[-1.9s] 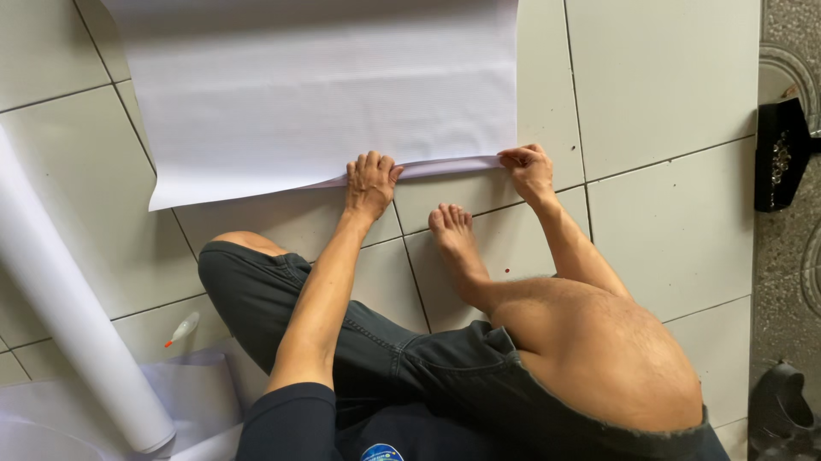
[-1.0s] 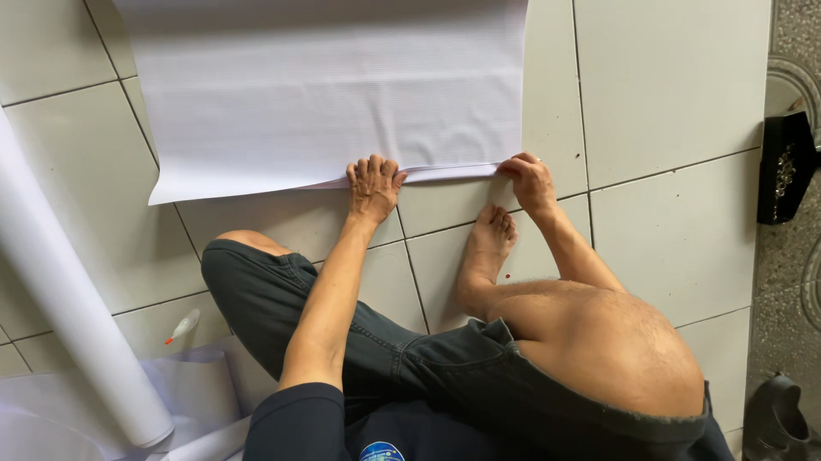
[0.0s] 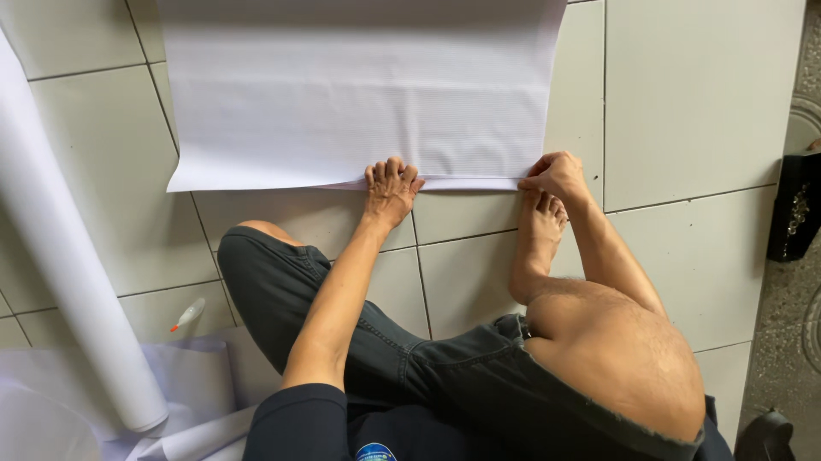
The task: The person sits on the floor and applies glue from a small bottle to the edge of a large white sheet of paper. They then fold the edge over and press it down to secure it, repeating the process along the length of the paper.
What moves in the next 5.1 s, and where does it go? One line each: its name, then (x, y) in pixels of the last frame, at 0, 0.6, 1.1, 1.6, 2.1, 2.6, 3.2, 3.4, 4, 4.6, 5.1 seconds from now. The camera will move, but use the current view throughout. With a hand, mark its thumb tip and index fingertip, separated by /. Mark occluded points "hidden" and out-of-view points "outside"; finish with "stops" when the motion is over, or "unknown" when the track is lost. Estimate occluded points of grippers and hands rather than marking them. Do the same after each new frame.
large white paper sheet: (359, 92) (371, 97) (358, 65) (356, 66) (359, 57) (369, 64) (365, 74) (353, 76) (363, 78) (369, 95) (372, 90)
small white glue bottle: (191, 312) (191, 312) (191, 312) (191, 312) (191, 312) (191, 312) (191, 312) (191, 312) (176, 313) (302, 189) (304, 194)
small orange bottle cap: (173, 329) (173, 329) (173, 329) (173, 329) (173, 329) (173, 329) (173, 329) (173, 329) (164, 326) (287, 185) hidden
left hand: (424, 182)/(407, 182) (223, 182)/(213, 179) (207, 182)/(181, 177) (201, 184)/(179, 187) (199, 186)/(176, 187) (202, 184)/(181, 186) (198, 183)/(178, 183) (182, 192)/(139, 180) (173, 294)/(167, 304) (313, 199)/(299, 186) (283, 190)/(276, 204)
right hand: (518, 183)/(528, 175) (535, 196)/(535, 188) (374, 223)/(337, 221) (315, 231)/(286, 206) (246, 221)/(208, 207) (456, 222)/(429, 206) (351, 229)/(321, 220) (322, 228)/(295, 203) (316, 230)/(294, 201) (307, 205)/(290, 169) (304, 204)/(301, 189)

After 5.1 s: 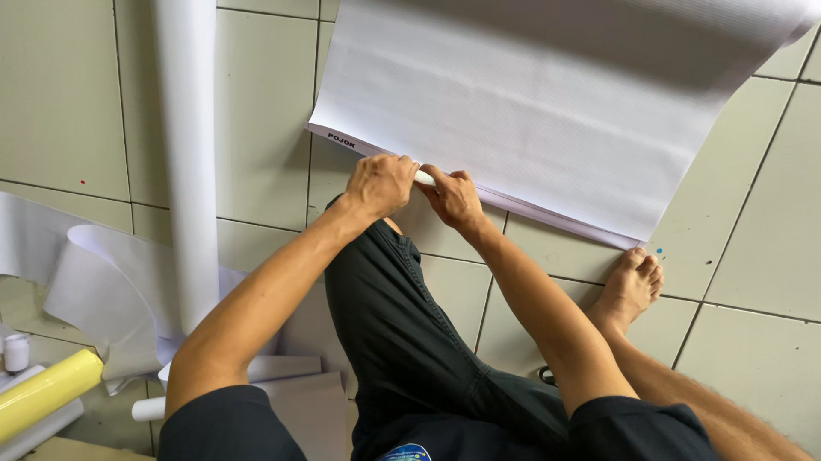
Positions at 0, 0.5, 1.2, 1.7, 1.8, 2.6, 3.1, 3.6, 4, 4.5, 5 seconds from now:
large white paper sheet: (526, 100) (528, 101) (529, 101) (526, 97) (525, 97) (522, 74) (527, 77) (520, 97) (514, 103) (508, 111) (509, 118)
small white glue bottle: (423, 178) (431, 186) (430, 191) (430, 192) (429, 191) (428, 188) (431, 191) (497, 194) (510, 276) (501, 271) (501, 271)
left hand: (414, 168)/(400, 180) (293, 229)/(292, 216) (320, 319)/(317, 319) (242, 273)/(222, 270) (248, 278)/(232, 275) (139, 74)/(115, 59) (415, 172)/(416, 155) (418, 169)/(407, 159) (418, 171)/(408, 162) (418, 169)/(404, 162) (418, 169)/(401, 154)
right hand: (418, 186)/(420, 171) (419, 191)/(421, 178) (416, 196)/(415, 176) (418, 196)/(417, 178) (417, 195)/(416, 177) (417, 192)/(415, 178) (420, 198)/(417, 176) (485, 199)/(482, 178) (495, 278)/(493, 267) (514, 272)/(500, 256) (531, 265)/(494, 241)

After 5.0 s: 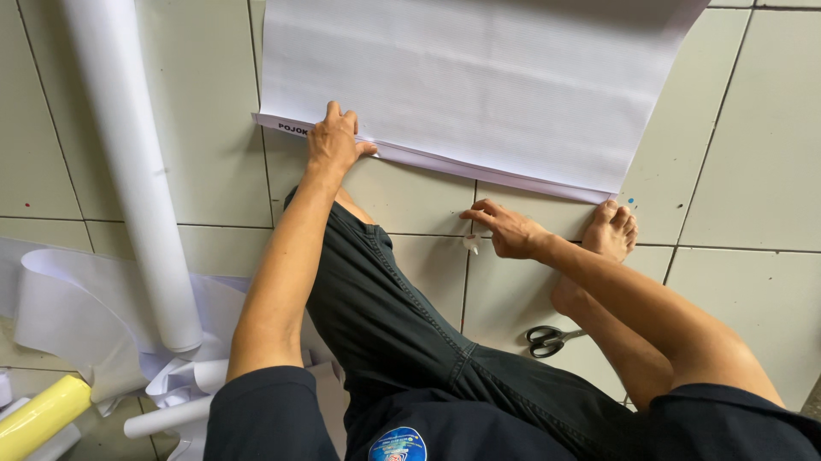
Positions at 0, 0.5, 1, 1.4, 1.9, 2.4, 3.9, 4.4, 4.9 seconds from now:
large white paper sheet: (459, 83) (456, 87) (452, 90) (452, 92) (451, 87) (450, 88) (445, 89) (439, 88) (435, 83)
left hand: (374, 149)/(353, 135) (373, 153)/(369, 144) (373, 153)/(370, 147) (370, 155)/(368, 154) (395, 135)/(364, 117) (395, 127)/(363, 110) stops
right hand: (501, 233)/(461, 214) (412, 183)/(391, 165) (484, 195)/(466, 180) (482, 196)/(465, 179) (478, 172)/(461, 153) (483, 152)/(469, 147) (479, 148)/(483, 141) (564, 172)/(578, 162) (627, 185)/(619, 181)

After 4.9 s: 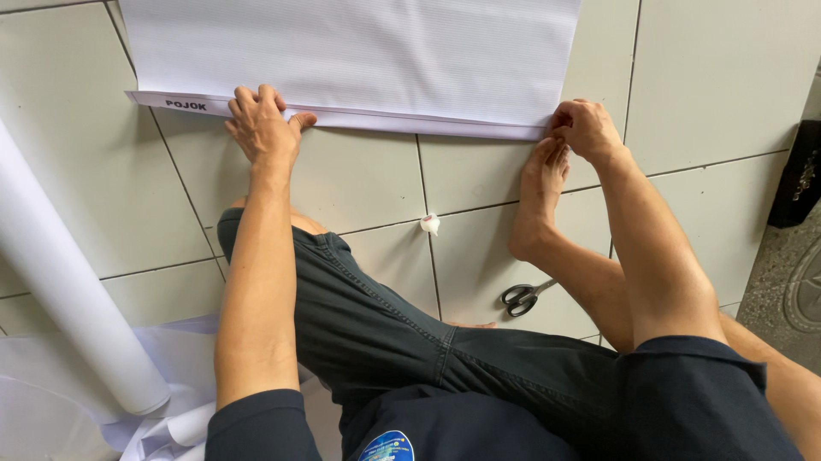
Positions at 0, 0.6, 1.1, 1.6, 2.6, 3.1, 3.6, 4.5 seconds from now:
large white paper sheet: (349, 64) (359, 31) (367, 20) (366, 41) (367, 52) (368, 54) (363, 58) (350, 68)
small white glue bottle: (430, 224) (430, 224) (422, 216) (357, 95) (343, 112) (351, 113) (428, 108) (576, 118)
left hand: (314, 116)/(279, 107) (305, 109)/(269, 92) (308, 111)/(296, 106) (310, 113)/(293, 109) stops
right hand: (563, 133)/(555, 130) (481, 232)/(452, 176) (414, 223)/(408, 212) (355, 111)/(353, 82) (348, 117)/(345, 112) (354, 118)/(349, 113) (430, 109)/(421, 102) (583, 120)/(569, 113)

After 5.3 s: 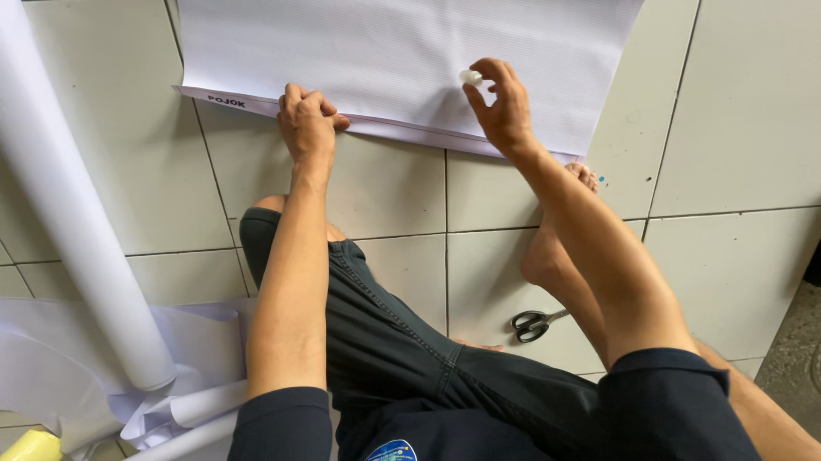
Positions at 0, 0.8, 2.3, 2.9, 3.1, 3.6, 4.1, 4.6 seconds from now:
large white paper sheet: (398, 72) (399, 68) (404, 63) (409, 63) (408, 63) (405, 62) (405, 59) (411, 52)
left hand: (332, 128)/(331, 120) (350, 124)/(333, 118) (347, 123)/(332, 118) (350, 126)/(338, 112) (363, 148)/(371, 132) (366, 159)/(373, 126) (446, 187)/(461, 144) (437, 186)/(455, 150)
right hand: (466, 86)/(472, 70) (566, 197)/(565, 170) (468, 190)/(457, 154) (379, 176)/(368, 132) (375, 175)/(377, 138) (481, 186)/(477, 151) (489, 192)/(479, 154) (468, 190)/(455, 157)

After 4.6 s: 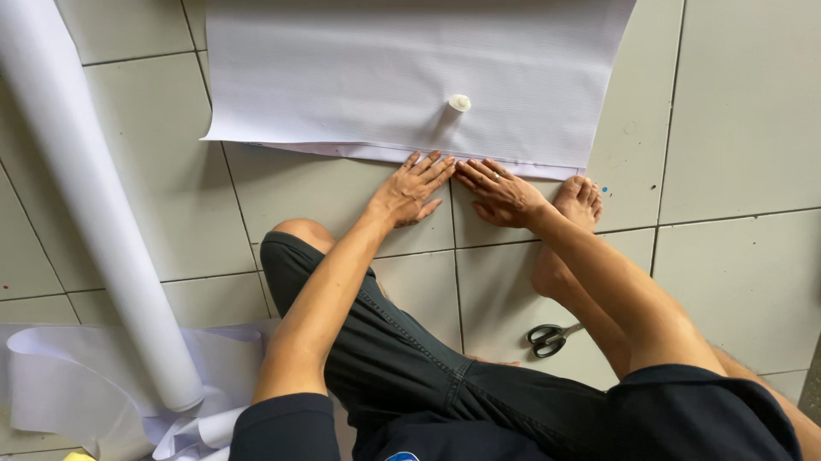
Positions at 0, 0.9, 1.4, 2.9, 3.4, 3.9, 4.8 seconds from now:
large white paper sheet: (408, 82) (408, 73) (407, 75) (406, 57) (425, 69) (446, 59) (429, 78)
small white glue bottle: (458, 105) (458, 105) (458, 105) (458, 105) (458, 105) (504, 112) (499, 174)
left hand: (440, 202)/(455, 167) (399, 193)/(412, 157) (397, 191)/(409, 157) (521, 196)/(530, 174) (462, 201)/(455, 166) (490, 200)/(481, 164) (327, 182)/(309, 178)
right hand: (471, 205)/(455, 174) (511, 211)/(495, 176) (519, 216)/(506, 170) (547, 180)/(545, 168) (541, 158)/(558, 152) (492, 116)/(499, 100) (492, 177)/(497, 163)

